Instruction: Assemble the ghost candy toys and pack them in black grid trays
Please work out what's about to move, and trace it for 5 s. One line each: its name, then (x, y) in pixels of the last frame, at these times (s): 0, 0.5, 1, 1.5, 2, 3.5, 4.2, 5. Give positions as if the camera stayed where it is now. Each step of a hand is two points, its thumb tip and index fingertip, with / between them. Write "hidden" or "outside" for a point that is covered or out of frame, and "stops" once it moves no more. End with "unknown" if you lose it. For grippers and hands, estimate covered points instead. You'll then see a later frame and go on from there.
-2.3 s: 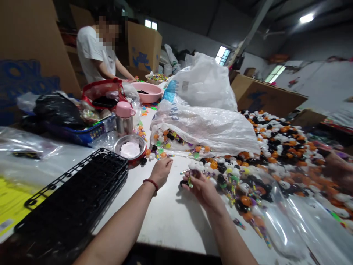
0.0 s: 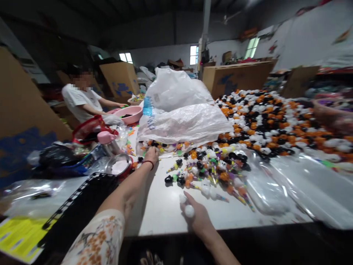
white ghost candy toy: (189, 211) (196, 206) (208, 214) (204, 227) (200, 226) (187, 209) (182, 189) (182, 189)
candy tube with white bellows: (183, 199) (185, 197) (186, 204) (188, 212) (184, 216) (184, 219) (182, 201) (174, 215)
white ghost head: hidden (158, 151) (172, 202) (179, 210) (182, 214) hidden hidden hidden
white ghost head: hidden hidden hidden hidden hidden hidden (165, 178) (166, 211)
left hand: (158, 152)/(158, 153) (158, 150)/(158, 150) (171, 188)/(176, 195) (179, 196)/(177, 205) (182, 199)/(181, 211) (204, 151)/(204, 148) (164, 172)/(166, 175) (164, 201)/(168, 207)
right hand: (184, 207)/(183, 193) (185, 202)/(185, 198) (190, 208)/(190, 206) (192, 216)/(190, 215) (184, 219)/(186, 223) (190, 210)/(188, 194) (188, 200)/(187, 193) (177, 224)/(176, 224)

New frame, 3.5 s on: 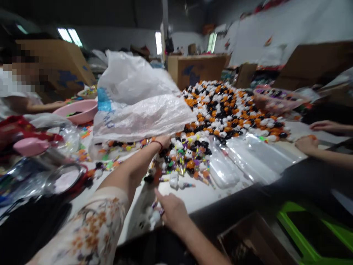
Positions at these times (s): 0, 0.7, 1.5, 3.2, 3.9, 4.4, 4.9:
white ghost candy toy: (156, 208) (151, 190) stops
candy tube with white bellows: (153, 219) (152, 200) (138, 222) (133, 202) stops
white ghost head: hidden (127, 183) (129, 220) (124, 205) stops
left hand: (172, 145)/(172, 141) (124, 176)/(128, 180) (123, 211)/(131, 216) (129, 207)/(116, 196) (130, 210)/(122, 195) (130, 210)/(122, 194) (128, 214)/(116, 200)
right hand: (160, 208)/(156, 192) (158, 198)/(156, 191) (139, 232)/(140, 232) unknown

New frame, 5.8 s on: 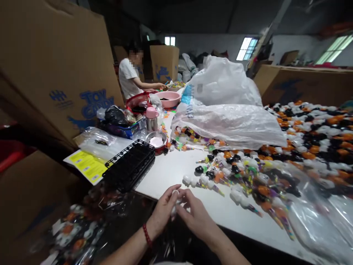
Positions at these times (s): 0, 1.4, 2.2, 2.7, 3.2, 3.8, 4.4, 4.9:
white ghost head with black face: (175, 202) (159, 188) (159, 181) (159, 176) (161, 179) (175, 186) (176, 188) (181, 192)
ghost candy toy with black bellows: (178, 194) (165, 179) (196, 157) hidden hidden hidden hidden hidden
candy tube with orange bellows: (185, 148) (185, 148) (185, 148) (187, 150) (172, 190) (181, 192) (181, 195) (183, 197)
left hand: (177, 192)/(180, 186) (158, 172)/(162, 176) (155, 169)/(162, 173) (157, 171)/(160, 171) (160, 171)/(165, 175) (170, 177)/(175, 179) (170, 181)/(176, 183) (178, 184)/(182, 189)
right hand: (177, 207)/(174, 199) (170, 181)/(168, 177) (197, 160)/(198, 160) (189, 151)/(189, 151) (175, 193)/(172, 194) (184, 197)/(181, 200) (183, 196)/(183, 210) unknown

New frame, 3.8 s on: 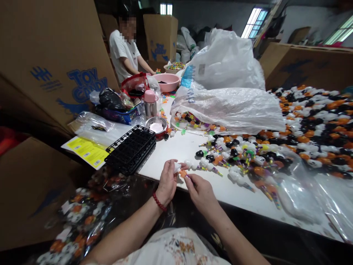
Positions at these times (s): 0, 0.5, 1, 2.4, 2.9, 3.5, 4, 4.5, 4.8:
black grid tray: (131, 144) (131, 144) (131, 144) (135, 127) (179, 175) (179, 173) (182, 176) (192, 169) (197, 173)
white ghost head with black face: (177, 168) (178, 169) (184, 173) (204, 161) (206, 164) (203, 159) (180, 145) (177, 152) (175, 155)
candy tube with orange bellows: (183, 174) (184, 175) (185, 177) (202, 170) (204, 173) (201, 168) (178, 153) (175, 157) (174, 160)
left hand: (173, 160)/(177, 162) (172, 164)/(178, 166) (181, 166)/(184, 171) (131, 141)/(133, 137) (173, 187)/(178, 197) (172, 180)/(171, 174) (176, 180)/(175, 171) (183, 183)/(183, 171) (170, 175)/(171, 171)
right hand: (187, 178)/(184, 180) (186, 177)/(185, 188) unknown

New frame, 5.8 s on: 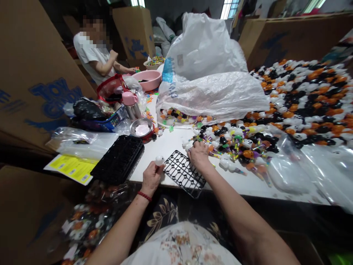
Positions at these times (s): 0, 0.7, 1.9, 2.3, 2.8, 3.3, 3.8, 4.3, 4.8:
white ghost candy toy: (198, 159) (198, 159) (198, 159) (188, 152) (177, 145) (172, 149) (176, 149) stops
candy tube with white bellows: (189, 146) (170, 156) (171, 159) stops
white ghost head: (186, 144) (168, 152) (172, 157) stops
white ghost head with black face: (159, 160) (167, 166) stops
candy tube with orange bellows: (161, 167) (168, 172) stops
black and orange ghost candy toy: (206, 150) (206, 150) (206, 150) (206, 150) (206, 150) (206, 150) (204, 151) (190, 144) (179, 143)
left hand: (163, 166)/(163, 167) (164, 167)/(164, 167) (151, 154)/(153, 142) (167, 155)/(171, 148) (167, 150)/(171, 146) (168, 149)/(170, 140) (170, 146)/(173, 137) (174, 147)/(176, 141) (174, 146)/(176, 141)
right hand: (189, 151)/(191, 152) (167, 160)/(167, 157) (201, 157)/(198, 158) (185, 155)/(184, 158) (173, 154)/(172, 150) (172, 155)/(169, 152) (203, 153)/(202, 150) (191, 152)/(191, 153) (176, 149)/(176, 147)

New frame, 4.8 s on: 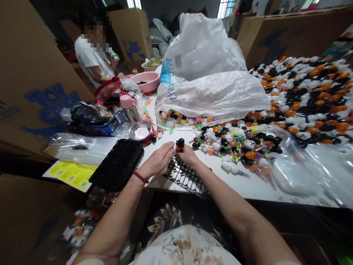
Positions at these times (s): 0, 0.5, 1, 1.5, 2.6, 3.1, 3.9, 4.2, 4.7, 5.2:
white and orange ghost candy toy: (208, 150) (208, 150) (208, 150) (208, 150) hidden (186, 173) (180, 175) stops
white ghost candy toy: (232, 169) (232, 169) (232, 169) (232, 169) (232, 169) (232, 169) (232, 169) (233, 167) (193, 163) (185, 163)
left hand: (174, 151)/(176, 144) (172, 149)/(174, 142) (177, 149)/(181, 143) (179, 145)/(182, 142) (186, 189)/(189, 183) (169, 180)/(172, 175) (165, 181)/(164, 171) (181, 182)/(188, 171) (180, 179)/(188, 170) (179, 179)/(188, 169)

